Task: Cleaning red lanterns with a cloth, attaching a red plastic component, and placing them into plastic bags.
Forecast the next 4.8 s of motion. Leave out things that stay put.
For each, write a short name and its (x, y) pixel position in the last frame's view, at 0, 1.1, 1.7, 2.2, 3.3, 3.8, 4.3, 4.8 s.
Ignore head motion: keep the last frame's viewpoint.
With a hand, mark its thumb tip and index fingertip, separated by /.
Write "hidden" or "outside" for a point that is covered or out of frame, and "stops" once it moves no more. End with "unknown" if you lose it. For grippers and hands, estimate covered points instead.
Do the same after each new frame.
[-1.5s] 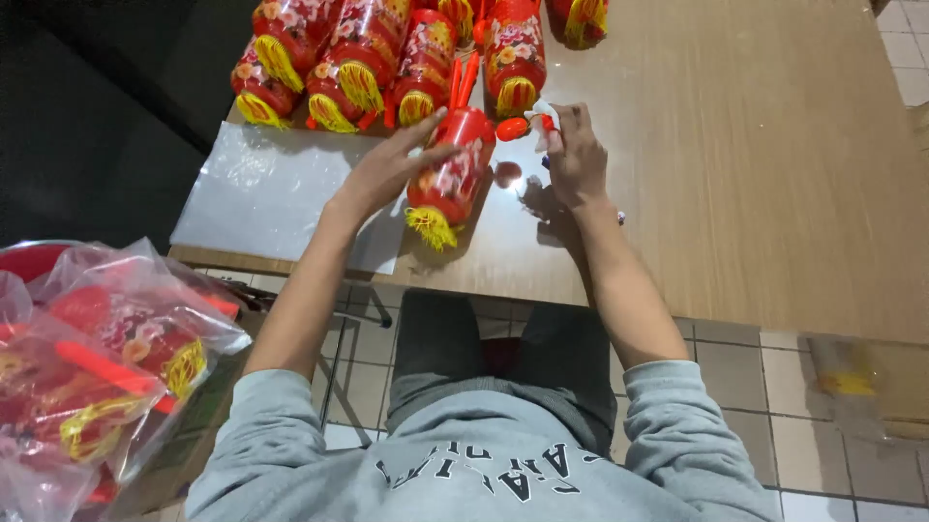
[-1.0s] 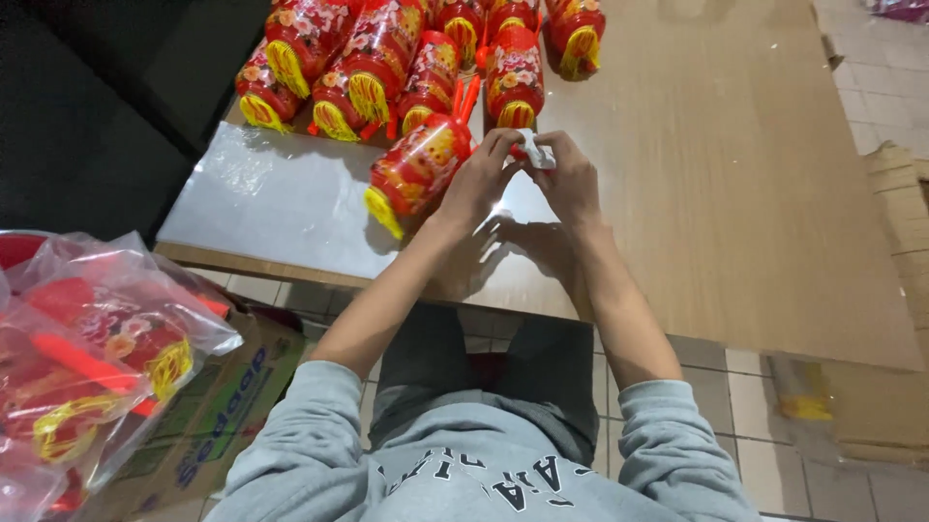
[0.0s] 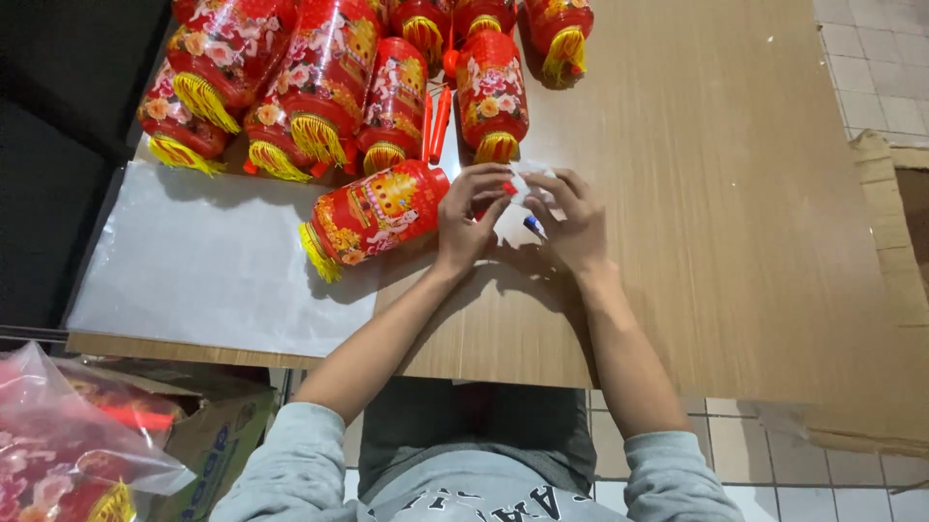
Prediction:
white cloth: (531, 183) (535, 199) (551, 204) (541, 206) (573, 172) (562, 182) (533, 188) (543, 193)
left hand: (511, 194)/(510, 173) (510, 197)/(511, 189) (507, 195)/(511, 188) (497, 187)/(498, 187) (505, 197)/(499, 188) (493, 193)/(495, 199) (500, 201)/(501, 187) (511, 201)/(509, 201)
right hand: (522, 197)/(523, 178) (513, 213)/(522, 187) (534, 204)/(546, 208) (519, 216)/(524, 193) (580, 188)/(565, 163) (515, 198)/(518, 192) (524, 205)/(528, 188) (519, 202)/(528, 184)

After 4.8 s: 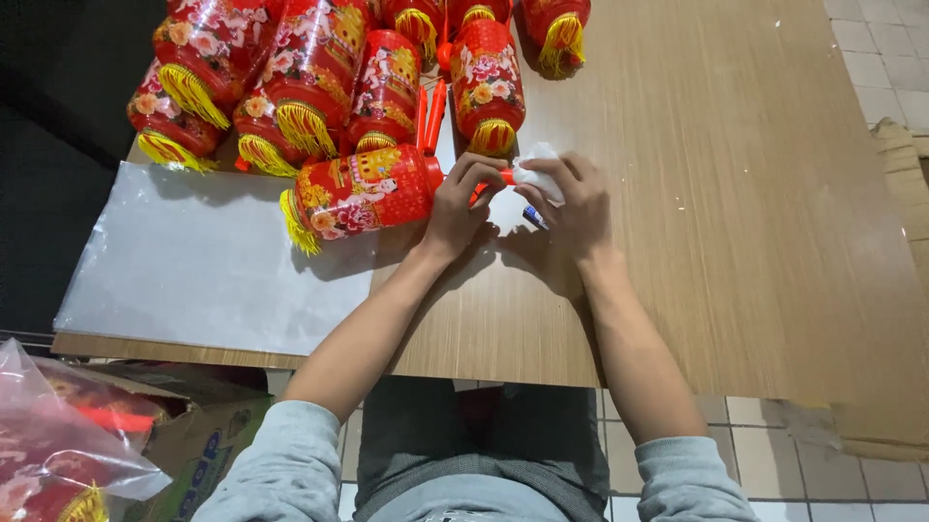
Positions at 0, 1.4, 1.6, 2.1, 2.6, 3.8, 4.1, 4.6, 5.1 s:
red plastic handle tube: (507, 175) (494, 174) (508, 171) (499, 183) (500, 169) (507, 180) (511, 178) (502, 152) (519, 163)
white cloth: (539, 173) (528, 167) (552, 174) (540, 163) (554, 160) (546, 178) (564, 181) (542, 176) (522, 206)
left hand: (505, 182)/(503, 181) (497, 181)/(500, 166) (492, 178)/(493, 159) (508, 186)/(506, 171) (485, 179)/(481, 158) (510, 190)/(509, 170) (487, 178)/(488, 161) (455, 169)/(451, 148) (480, 172)/(476, 151)
right hand: (514, 183)/(524, 163) (511, 187)/(514, 166) (550, 170)/(549, 169) (515, 186)/(508, 155) (532, 173)/(537, 155) (522, 186)/(524, 171) (550, 181)/(560, 204) (579, 157)/(563, 128) (535, 173)/(547, 150)

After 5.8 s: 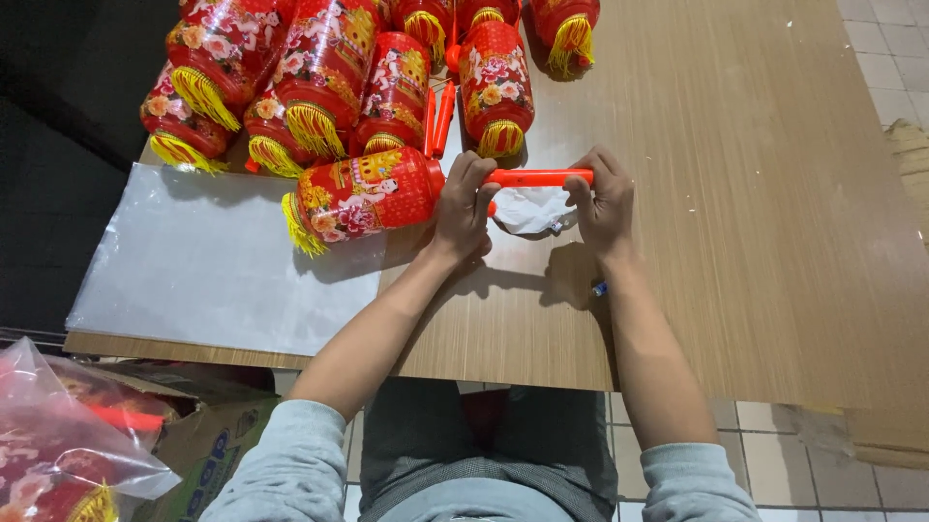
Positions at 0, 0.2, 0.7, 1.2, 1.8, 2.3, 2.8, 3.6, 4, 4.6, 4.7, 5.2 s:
red plastic handle tube: (539, 177) (529, 172) (529, 169) (530, 168) (535, 174) (530, 176) (522, 172) (495, 171) (499, 165) (509, 177) (512, 178) (516, 183)
blue and white battery: hidden hidden hidden hidden hidden hidden hidden hidden (552, 216) (567, 168) (555, 171) (559, 172)
left hand: (497, 192)/(502, 178) (489, 185)/(492, 175) (485, 185)/(492, 173) (488, 183)/(493, 173) (498, 186)/(498, 174) (503, 187)/(502, 179) (495, 183)/(496, 177) (514, 183)/(515, 175) (506, 183)/(503, 159) (517, 189)/(522, 161) (520, 189)/(526, 159) (528, 198)/(533, 166)
right hand: (574, 179)/(570, 185) (556, 174)/(557, 154) (548, 174)/(563, 156) (540, 181)/(566, 146) (549, 181)/(555, 161) (560, 172)/(566, 186) (547, 175)/(547, 177) (524, 203)/(532, 182) (544, 236)/(548, 206) (577, 165)/(588, 161) (565, 169)/(574, 166) (564, 170)/(569, 159)

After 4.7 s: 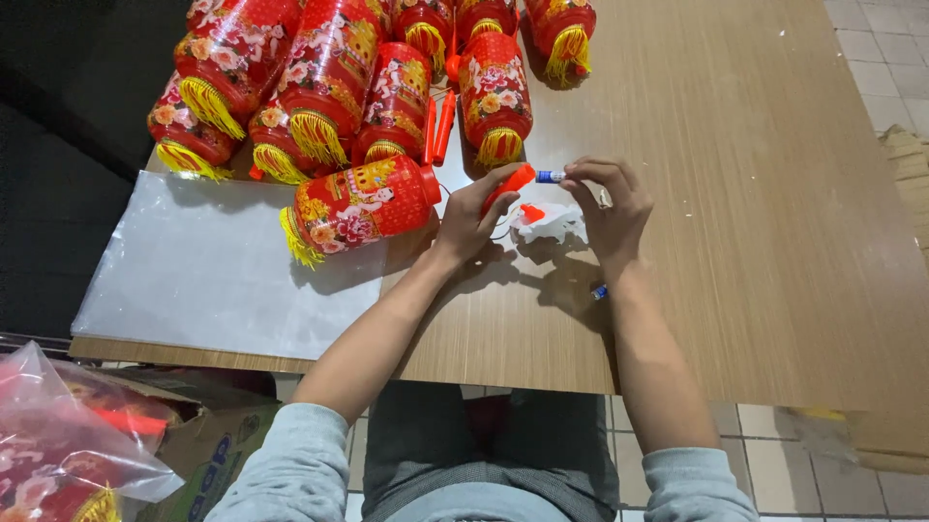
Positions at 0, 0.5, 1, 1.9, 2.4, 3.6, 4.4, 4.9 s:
blue and white battery: (599, 291) (599, 291) (599, 291) (599, 291) (598, 260) (549, 186) (557, 184) (546, 185)
right hand: (563, 174)/(571, 171) (562, 175)/(567, 164) (566, 173)/(576, 163) (561, 190)/(567, 160) (586, 274)/(577, 256) (543, 182)/(539, 174) (548, 177)/(551, 177) (519, 190)/(539, 171)

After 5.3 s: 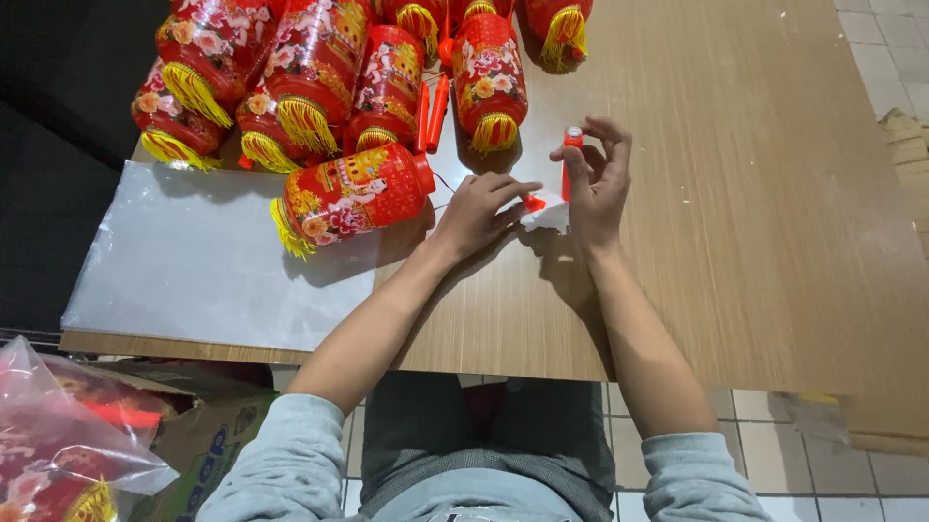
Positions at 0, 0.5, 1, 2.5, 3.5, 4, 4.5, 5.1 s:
red plastic handle tube: (570, 165) (558, 166) (553, 166) (551, 178) (548, 173) stops
blue and white battery: (573, 133) (544, 144) (524, 148) hidden hidden hidden hidden hidden
red plastic handle cap with wire: (534, 203) (532, 211) (508, 155) (514, 173) (503, 167) stops
left hand: (524, 207)/(540, 187) (515, 208)/(518, 201) (496, 161)/(504, 142) (518, 179)/(529, 160) stops
right hand: (570, 147)/(589, 125) (547, 156)/(552, 139) (530, 164)/(545, 137) (528, 187)/(530, 175) (531, 179)/(543, 162) (533, 182)/(547, 166) (533, 183)/(555, 163) (522, 187)/(540, 152)

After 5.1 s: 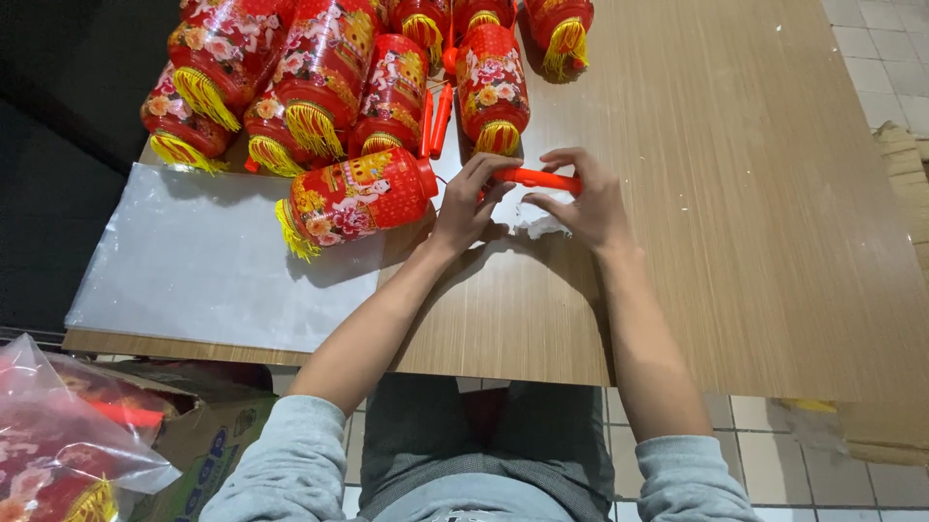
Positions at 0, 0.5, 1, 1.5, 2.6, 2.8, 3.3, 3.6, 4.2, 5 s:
left hand: (516, 181)/(524, 165) (519, 181)/(525, 164) (521, 185)/(528, 167) (522, 193)/(524, 170) (521, 191)/(523, 171) (522, 192)/(525, 171) (519, 187)/(524, 172) (512, 180)/(507, 179) stops
right hand: (523, 194)/(541, 159) (535, 180)/(547, 164) (544, 170)/(548, 192) (542, 171)/(545, 195) (520, 201)/(529, 202) (521, 200)/(534, 205) (526, 200)/(537, 200) (526, 196)/(524, 182) (526, 192)/(533, 175) (521, 194)/(532, 177)

